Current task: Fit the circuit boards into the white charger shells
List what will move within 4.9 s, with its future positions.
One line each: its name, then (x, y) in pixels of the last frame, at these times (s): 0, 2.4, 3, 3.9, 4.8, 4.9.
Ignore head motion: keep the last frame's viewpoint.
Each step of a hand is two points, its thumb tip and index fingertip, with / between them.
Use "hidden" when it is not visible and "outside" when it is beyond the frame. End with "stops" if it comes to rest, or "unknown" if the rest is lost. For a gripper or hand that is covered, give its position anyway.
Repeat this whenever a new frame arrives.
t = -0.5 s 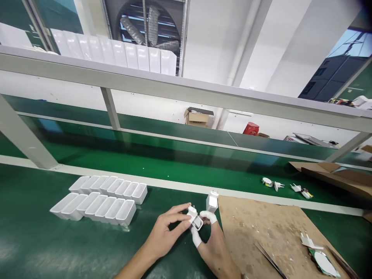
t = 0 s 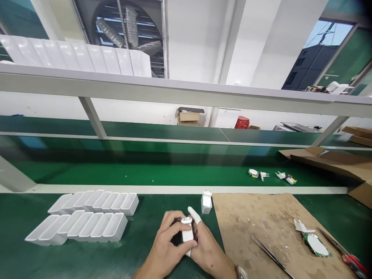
white charger with plug cap: (187, 232) (196, 204) stops
white charger shell: (115, 226) (158, 221) (168, 223) (173, 235) (170, 225) (170, 225)
circuit board with plug cap: (288, 179) (255, 171) (205, 250) (193, 227) (192, 251) (192, 251)
left hand: (191, 237)/(191, 231) (167, 226)/(166, 216) (169, 232)/(173, 213) (179, 255)/(172, 204) (175, 219)/(173, 196) (185, 218)/(185, 190)
right hand: (181, 245)/(188, 207) (254, 171)/(256, 169) (214, 244)/(203, 228) (205, 238)/(200, 215) (210, 223)/(209, 200) (209, 213)/(210, 188)

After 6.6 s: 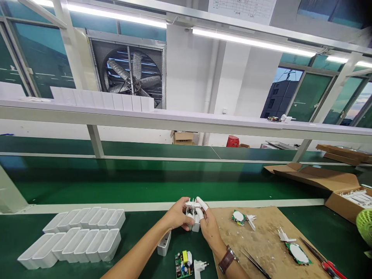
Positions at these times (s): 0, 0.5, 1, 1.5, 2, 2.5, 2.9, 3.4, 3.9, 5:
circuit board with plug cap: (184, 263) (184, 263) (184, 263) (184, 263) (184, 263) (184, 263) (186, 256) (178, 238) stops
left hand: (198, 223)/(192, 200) (197, 212)/(194, 199) (196, 216)/(195, 200) (193, 204)/(190, 197) (191, 211)/(187, 198) (169, 226)/(168, 198) (168, 259)/(170, 219) (169, 254)/(168, 219) (170, 252)/(171, 219) (172, 253)/(171, 219)
right hand: (198, 211)/(195, 200) (198, 214)/(194, 204) (202, 209)/(194, 202) (194, 218)/(202, 196) (192, 224)/(200, 197) (204, 248)/(202, 223) (197, 267)/(184, 239) (189, 249)/(183, 224) (188, 253)/(183, 226) (187, 252)/(180, 225)

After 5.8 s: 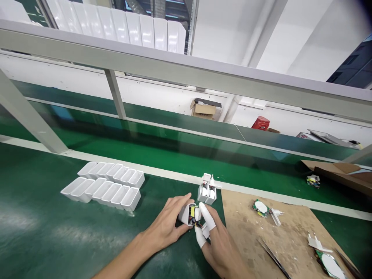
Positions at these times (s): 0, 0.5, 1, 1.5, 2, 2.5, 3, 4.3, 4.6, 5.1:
white charger shell: (187, 214) (193, 214) (192, 215) (191, 219) (194, 218) (185, 213) (194, 189) stops
circuit board with plug cap: (195, 215) (193, 217) (192, 210) (187, 215) (189, 213) (190, 211) (195, 186) stops
white charger shell: (131, 199) (131, 199) (131, 199) (131, 199) (131, 199) (131, 199) (131, 199) (177, 207) (179, 208) (181, 210)
circuit board with plug cap: (313, 181) (313, 181) (313, 181) (313, 181) (313, 181) (313, 181) (313, 181) (313, 181) (254, 160) hidden
left hand: (188, 222)/(191, 193) (187, 221)/(192, 196) (190, 223)/(185, 190) (185, 214)/(187, 203) (194, 233)/(187, 196) (186, 217)/(184, 190) (195, 195)/(191, 172) (186, 214)/(180, 211) unknown
right hand: (203, 229)/(202, 203) (201, 225)/(193, 212) (199, 225)/(189, 215) (198, 225)/(190, 212) (204, 214)/(194, 212) (197, 222)/(192, 212) (214, 205)/(217, 192) (258, 179)/(261, 174) (244, 167)/(247, 165) (252, 214)/(251, 198)

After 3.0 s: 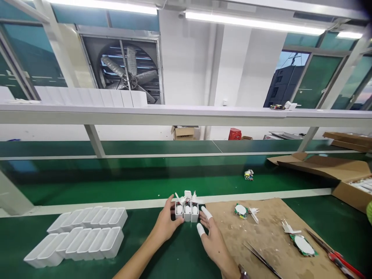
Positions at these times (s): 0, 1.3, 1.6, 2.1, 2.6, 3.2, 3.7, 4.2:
white charger shell: (112, 242) (161, 234) (163, 235) (166, 236) (168, 236) (166, 242) stops
circuit board with plug cap: (249, 175) (249, 175) (215, 173) (230, 194) outside (173, 240) (158, 217) (143, 219)
left hand: (180, 217)/(175, 195) (172, 239)/(166, 240) unknown
right hand: (200, 223)/(201, 208) (235, 186)/(237, 181) (224, 178)/(226, 176) (231, 219)/(228, 204) (211, 263)/(206, 239) (206, 258)/(191, 233) (194, 246)/(186, 224) (188, 246)/(175, 222)

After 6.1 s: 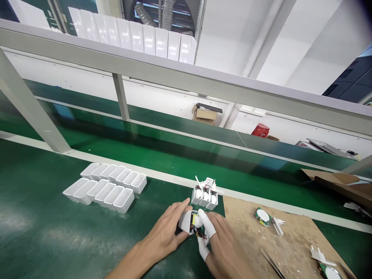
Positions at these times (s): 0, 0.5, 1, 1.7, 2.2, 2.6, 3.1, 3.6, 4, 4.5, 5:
white charger with plug cap: (212, 199) (212, 199) (212, 199) (212, 199) (212, 199) (212, 199) (212, 199) (212, 200) (201, 194) (201, 158) (196, 157)
white charger with plug cap: (205, 197) (205, 197) (205, 197) (205, 197) (205, 197) (205, 197) (205, 197) (205, 197) (195, 191) (197, 155) (191, 153)
white charger shell: (196, 195) (196, 195) (196, 195) (196, 195) (196, 195) (196, 195) (196, 195) (196, 195) (189, 187) (191, 152) (185, 151)
white charger shell: (187, 222) (193, 226) (192, 221) (189, 220) (189, 222) (193, 223) (178, 212) (185, 190) (177, 181) (182, 149) (177, 149)
circuit board with plug cap: (196, 222) (193, 224) (191, 217) (190, 212) (187, 212) (185, 213) (182, 213) (190, 190) hidden hidden hidden
left hand: (182, 230)/(189, 199) (189, 237)/(191, 202) (186, 221)/(187, 195) (185, 215)/(191, 205) (193, 233)/(188, 200) (195, 233)/(192, 206) (184, 219)/(177, 192) (196, 202)/(182, 177) (204, 194)/(180, 171) (203, 158)/(186, 142) (195, 151)/(180, 138)
right hand: (211, 235)/(200, 214) (199, 233)/(199, 209) (196, 230)/(190, 216) (198, 229)/(191, 219) (195, 226)/(193, 213) (200, 221)/(189, 220) (206, 222)/(201, 211) (216, 212)/(217, 196) (212, 222)/(210, 200) (203, 213)/(199, 199) unknown

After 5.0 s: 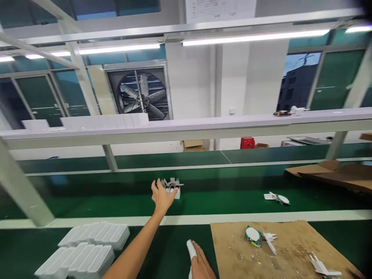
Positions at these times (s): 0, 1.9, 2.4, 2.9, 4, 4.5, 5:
white charger with plug cap: (177, 191) (145, 192) stops
white charger with plug cap: (171, 188) (140, 193) stops
white charger shell: (167, 188) (134, 193) stops
white charger shell: (162, 188) (129, 194) stops
white charger shell: (101, 261) hidden (161, 257) (158, 267) (164, 256) (166, 258) (168, 258)
circuit board with plug cap: (278, 198) (247, 194) (199, 259) outside (179, 264) (169, 255) (169, 253)

